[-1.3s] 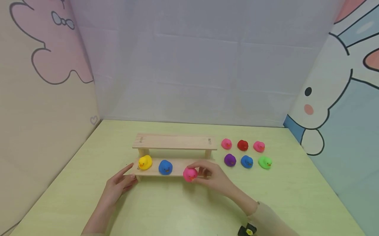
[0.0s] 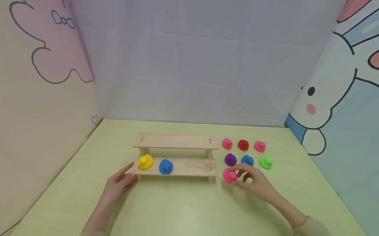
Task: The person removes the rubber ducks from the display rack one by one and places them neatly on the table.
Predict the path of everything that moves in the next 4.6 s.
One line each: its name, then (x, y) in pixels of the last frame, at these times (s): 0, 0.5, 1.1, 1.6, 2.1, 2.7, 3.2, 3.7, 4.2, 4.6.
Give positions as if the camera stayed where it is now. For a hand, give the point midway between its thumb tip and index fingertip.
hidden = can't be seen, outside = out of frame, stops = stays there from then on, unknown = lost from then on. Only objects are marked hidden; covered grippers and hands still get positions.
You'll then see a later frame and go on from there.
right hand: (229, 176) (232, 178) (232, 181) (232, 181) (233, 181) (233, 181) (233, 180) (232, 173) (221, 168) (207, 164)

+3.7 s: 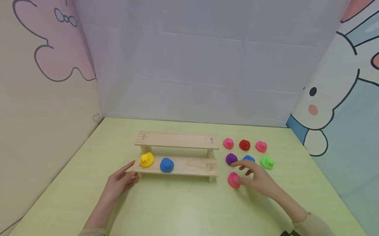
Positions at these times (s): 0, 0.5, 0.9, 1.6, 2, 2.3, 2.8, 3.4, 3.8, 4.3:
right hand: (233, 173) (222, 168) (208, 164) (180, 164) (168, 165) stops

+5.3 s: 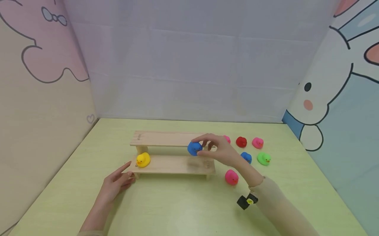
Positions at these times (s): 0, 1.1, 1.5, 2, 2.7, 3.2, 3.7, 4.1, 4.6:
blue rubber duck: (195, 148) (242, 166) (247, 173) (251, 176) stops
right hand: (194, 148) (241, 166) (247, 173) (251, 177) (251, 176) (252, 162) (236, 157) (214, 154) (180, 157)

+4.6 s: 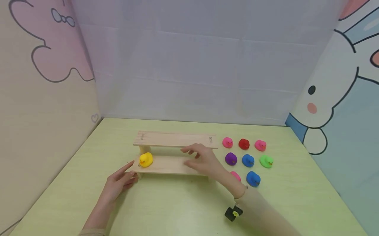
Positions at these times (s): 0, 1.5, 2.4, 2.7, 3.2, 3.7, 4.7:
yellow rubber duck: (146, 160) (146, 159) (150, 161) (160, 161) (181, 159) (201, 159) (247, 160)
right hand: (182, 157) (141, 159) (145, 161) (156, 161) (178, 158) (199, 158) (248, 161)

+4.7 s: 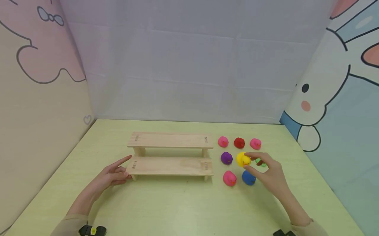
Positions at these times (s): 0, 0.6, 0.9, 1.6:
yellow rubber duck: (243, 159) (261, 167) (264, 171) (268, 177)
right hand: (244, 160) (262, 168) (264, 173) (268, 178)

